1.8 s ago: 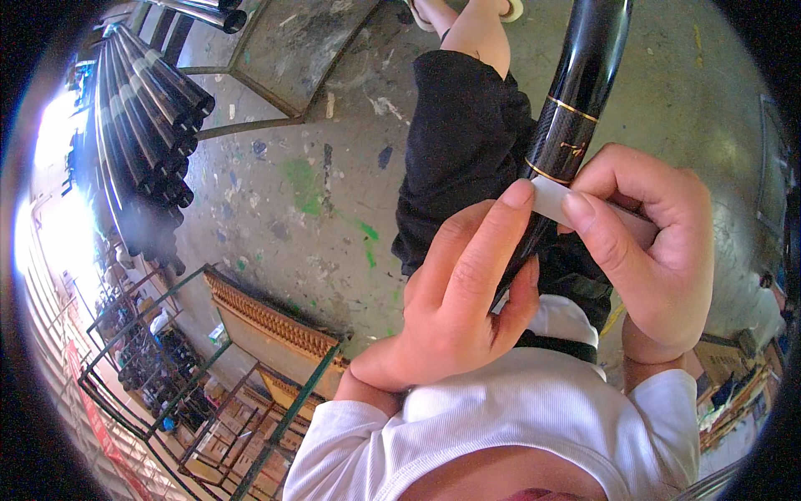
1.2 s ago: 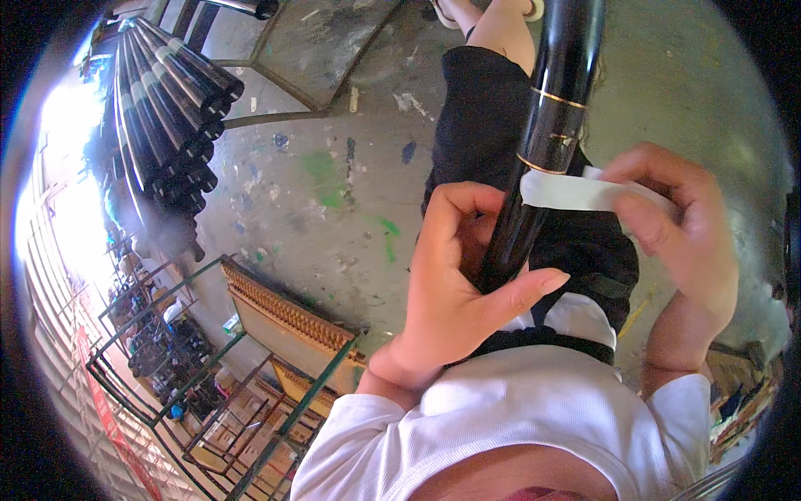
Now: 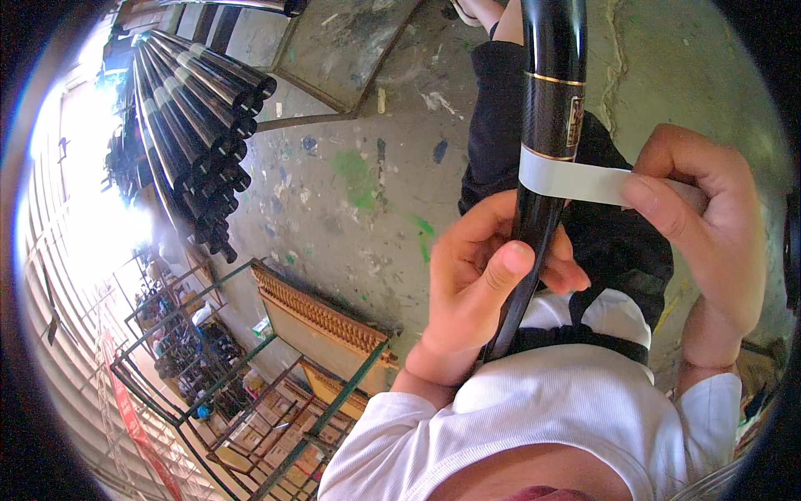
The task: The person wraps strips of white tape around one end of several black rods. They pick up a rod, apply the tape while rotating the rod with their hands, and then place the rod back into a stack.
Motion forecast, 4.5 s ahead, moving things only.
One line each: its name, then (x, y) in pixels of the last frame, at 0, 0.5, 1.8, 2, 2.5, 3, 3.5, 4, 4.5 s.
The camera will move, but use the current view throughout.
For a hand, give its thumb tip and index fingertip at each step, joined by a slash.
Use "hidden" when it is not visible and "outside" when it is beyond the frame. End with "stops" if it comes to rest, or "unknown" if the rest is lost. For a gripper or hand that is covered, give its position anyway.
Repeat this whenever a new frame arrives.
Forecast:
black rod with gold bands: (548, 150) (560, 154) (559, 163) (570, 163) (579, 158) (574, 166) (565, 157) (593, 155) (578, 154)
roll of white tape: (676, 197) (665, 197) (627, 203) (626, 204) (577, 181) (560, 189) (555, 187) (562, 192) (586, 180)
left hand: (543, 257)/(542, 209) (549, 260)/(536, 189) (549, 265)/(526, 199) (546, 263)/(533, 193) (559, 269)/(534, 197) (549, 290)/(525, 207) (548, 288)/(524, 222) (565, 286)/(537, 218) (567, 301)/(535, 229)
right hand: (630, 189)/(658, 204) (615, 190)/(639, 205) (608, 194)/(622, 196) (604, 190)/(612, 190) (592, 188)/(574, 166) (574, 200)/(552, 164) (568, 216)/(549, 178) (580, 222)/(552, 175) (585, 213)/(558, 169)

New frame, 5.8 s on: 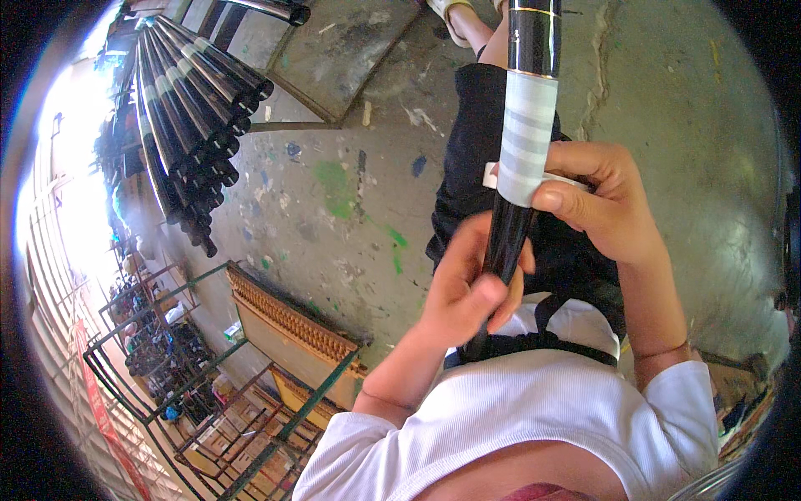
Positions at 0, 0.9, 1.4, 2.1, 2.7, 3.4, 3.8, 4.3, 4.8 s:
black rod with gold bands: (526, 144) (526, 138) (545, 157) (531, 168) (512, 164) (546, 129) outside (111, 100) (149, 52)
roll of white tape: (536, 180) (551, 181) (527, 207) (559, 203) (569, 183) (523, 162) (560, 177) (570, 164) (563, 168)
left hand: (506, 291)/(515, 239) (516, 287)/(499, 234) (494, 303)/(511, 240) (526, 279)/(516, 222) (521, 267)/(488, 208) (479, 243)/(544, 212) (306, 174)/(305, 89) (142, 116)/(140, 118) (176, 49)/(150, 69)
right hand: (532, 197)/(514, 178) (536, 204)/(517, 179) (539, 215)/(519, 194) (533, 252)/(508, 190) (546, 176)/(549, 178) (540, 183)/(530, 168) (566, 150)/(559, 166) (572, 132)/(566, 144) (559, 142)/(552, 151)

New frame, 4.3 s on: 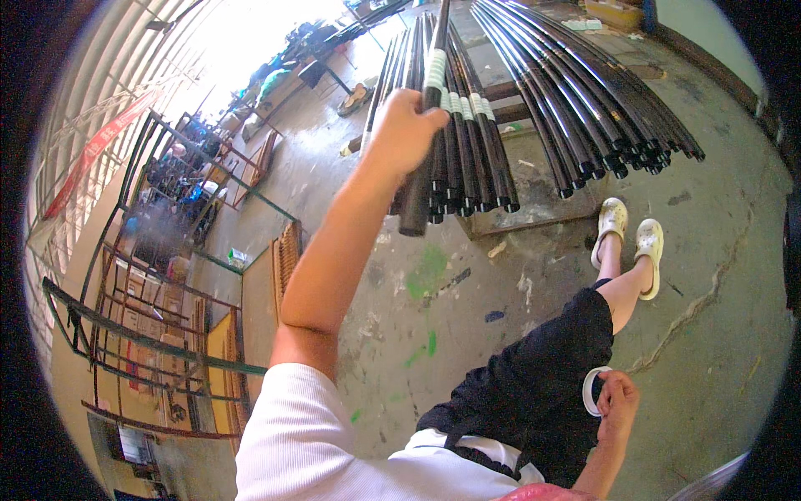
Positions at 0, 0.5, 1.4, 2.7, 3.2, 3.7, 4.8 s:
black rod with gold bands: (436, 73) (457, 65) hidden hidden hidden hidden hidden
black rod with gold bands: hidden hidden (539, 92) (626, 320) (620, 342) (607, 352) (603, 368)
roll of white tape: (597, 391) (591, 390) (603, 390) (631, 399) (610, 408) (620, 387) (612, 404)
left hand: (441, 116)/(432, 110) (473, 91)/(443, 73) (562, 110)/(545, 110) (619, 381)/(624, 310) (589, 403)/(611, 368) (563, 401)/(578, 348) (566, 403)/(595, 376)
right hand: (613, 374)/(604, 378) (602, 374)/(593, 377) (611, 375)/(603, 377) (627, 425)/(652, 374) (605, 413)/(604, 413) (613, 386)/(612, 393) (607, 388)/(604, 398)

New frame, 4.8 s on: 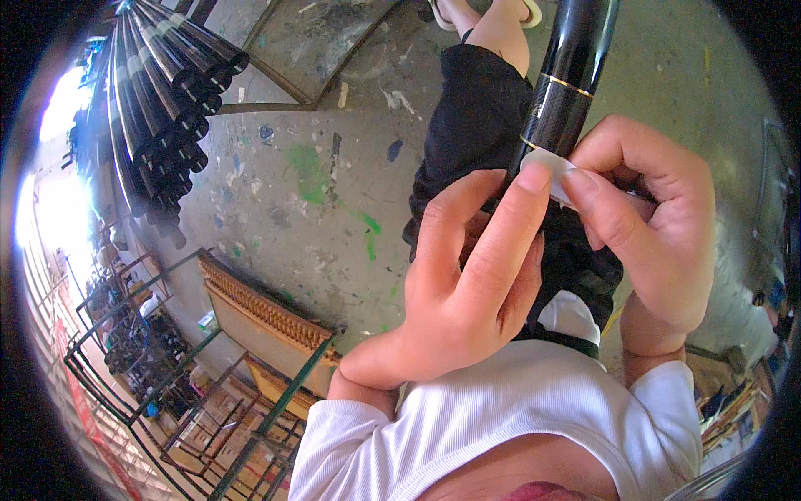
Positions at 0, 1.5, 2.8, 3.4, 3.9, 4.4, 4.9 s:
black rod with gold bands: (544, 140) (539, 153) (561, 159) (563, 160) (564, 163) (518, 161) (502, 162)
roll of white tape: (607, 200) (620, 211) hidden (629, 213) (633, 218) (616, 196) (632, 212)
left hand: (524, 227)/(538, 170) (530, 227)/(540, 188) (535, 238)/(545, 184) (539, 235)/(552, 179) (540, 241)/(540, 177) (534, 264)/(480, 181) (500, 241)/(495, 197)
right hand: (578, 178)/(586, 195) (582, 194)/(586, 207) unknown

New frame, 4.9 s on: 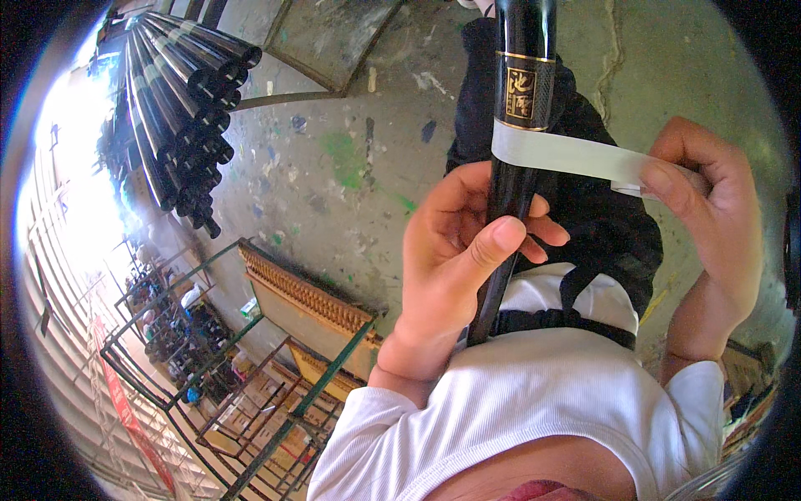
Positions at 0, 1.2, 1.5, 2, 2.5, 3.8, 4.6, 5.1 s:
black rod with gold bands: (519, 133) (529, 139) (556, 142) (546, 128) (558, 121) (592, 116) (593, 111) (563, 102)
roll of white tape: (663, 183) (619, 179) (598, 161) (543, 158) (535, 152) (561, 136) (574, 125) (581, 115)
left hand: (520, 216)/(517, 171) (530, 226)/(509, 173) (539, 239)/(516, 179) (518, 250)/(496, 186) (536, 262)/(499, 183) (528, 252)/(545, 197) (535, 250)/(546, 191) (550, 219)/(504, 165)
right hand: (640, 172)/(660, 185) (585, 173)/(604, 179) (561, 172)/(546, 148) (557, 165)/(540, 142) (559, 166)/(539, 134) (588, 153)/(556, 120) (587, 146)/(560, 115) (569, 131)/(552, 105)

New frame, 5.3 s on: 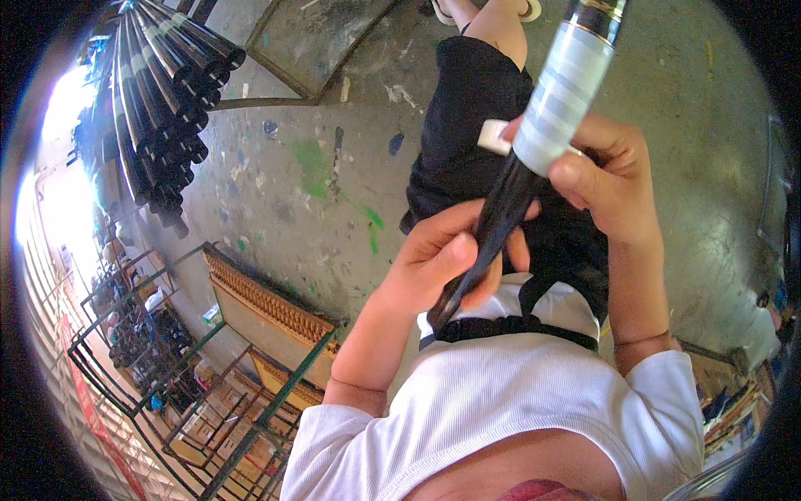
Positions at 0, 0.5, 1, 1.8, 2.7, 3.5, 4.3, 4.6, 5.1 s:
black rod with gold bands: (547, 132) (531, 121) (543, 131) (548, 138) (485, 133) (530, 116) (549, 130) stops
roll of white tape: (528, 145) (547, 132) (537, 140) (533, 150) (559, 170) (584, 135) (599, 157) (599, 160) (616, 149)
left hand: (498, 265)/(501, 206) (508, 232)/(473, 178) (494, 259)/(493, 209) (479, 229)/(522, 208) (494, 231)/(467, 187) (527, 236)/(484, 173) (519, 263)/(512, 171) (529, 260)/(510, 174) (532, 246)/(488, 177)
right hand: (543, 158)/(519, 136) (537, 146)/(522, 117) (545, 169)/(521, 137) (527, 188)/(509, 147) (541, 157)/(539, 151) (569, 170)/(594, 172) (548, 234)/(574, 178) (573, 221)/(590, 186) (643, 202)/(578, 88)

